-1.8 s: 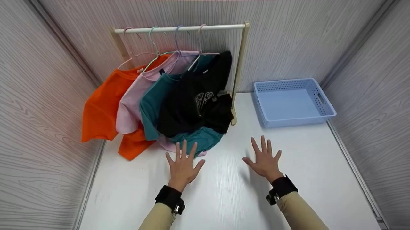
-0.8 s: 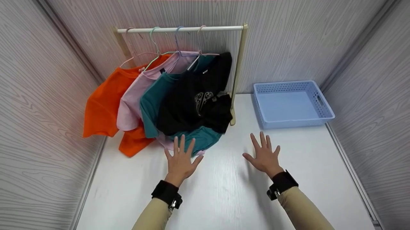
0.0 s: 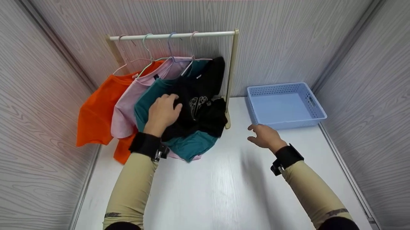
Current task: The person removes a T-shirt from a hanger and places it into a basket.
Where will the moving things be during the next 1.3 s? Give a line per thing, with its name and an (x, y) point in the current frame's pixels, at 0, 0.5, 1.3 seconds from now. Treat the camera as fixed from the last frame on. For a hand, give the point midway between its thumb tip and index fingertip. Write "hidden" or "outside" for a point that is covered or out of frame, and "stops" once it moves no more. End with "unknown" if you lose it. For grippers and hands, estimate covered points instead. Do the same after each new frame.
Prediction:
left hand: (177, 98) (172, 88) (157, 85)

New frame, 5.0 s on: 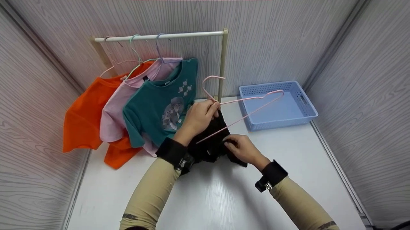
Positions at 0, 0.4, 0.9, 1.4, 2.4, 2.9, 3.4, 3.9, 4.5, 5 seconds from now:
black T-shirt: (211, 142) (215, 141) (216, 145) (212, 149) (205, 162) (205, 162) (205, 162) (205, 162) (205, 158) (224, 163)
pink hanger: (222, 110) (226, 109) (224, 109) (220, 106) (194, 104) (203, 78) (212, 73) (216, 72) stops
left hand: (215, 104) (222, 103) (220, 103) (215, 99) (193, 97) (202, 67) (211, 60) (193, 92) (182, 141) (182, 148)
right hand: (221, 139) (206, 147) (197, 157) (201, 167) (253, 164) (248, 161) (246, 162) (238, 157) (201, 164) (229, 161)

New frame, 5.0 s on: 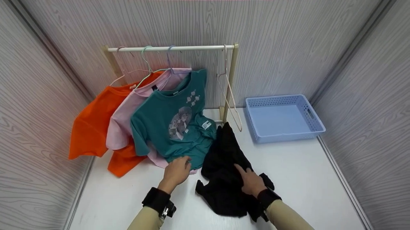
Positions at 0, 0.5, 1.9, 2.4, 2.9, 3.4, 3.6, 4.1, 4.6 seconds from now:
black T-shirt: (229, 176) (229, 172) hidden (277, 125) stops
teal T-shirt: (176, 123) (176, 123) (176, 123) (176, 123) (176, 123) (176, 123) (185, 120) (193, 119) (189, 120)
left hand: (188, 159) (189, 159) (185, 158) (186, 161) (186, 144) (151, 94) (149, 97) (160, 96) (150, 93)

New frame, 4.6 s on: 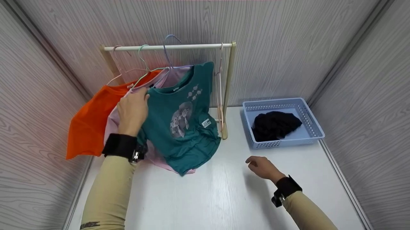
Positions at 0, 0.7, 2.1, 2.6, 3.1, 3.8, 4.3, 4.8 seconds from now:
teal T-shirt: (181, 120) (186, 145) (207, 148) (208, 149) (206, 150) (207, 154) (214, 157) (197, 168)
blue hanger: (170, 69) (187, 123) (205, 135) (198, 133) (205, 132) (227, 124) (227, 122) (215, 121)
left hand: (146, 92) (150, 123) (197, 135) (190, 135) (197, 133) (217, 124) (220, 122) (207, 121)
right hand: (245, 160) (236, 140) (247, 137) (255, 141) (240, 142) (210, 152) (194, 168) (205, 172)

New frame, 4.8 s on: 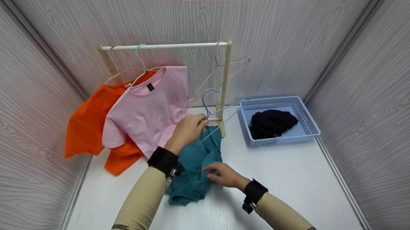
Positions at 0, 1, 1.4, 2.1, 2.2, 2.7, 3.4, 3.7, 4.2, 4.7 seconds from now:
teal T-shirt: (195, 166) (198, 168) (198, 168) (198, 168) (198, 168) (198, 168) (201, 170) (208, 173) (199, 173) (215, 176)
blue hanger: (212, 119) (161, 99) (186, 68) (202, 74) (202, 74) (208, 73) stops
left hand: (204, 120) (152, 102) (176, 72) (193, 76) (193, 77) (190, 113) (178, 153) (180, 156) stops
right hand: (203, 170) (234, 164) (239, 166) (238, 168) (237, 168) (224, 164) (219, 182) (240, 169) (201, 172) (228, 172)

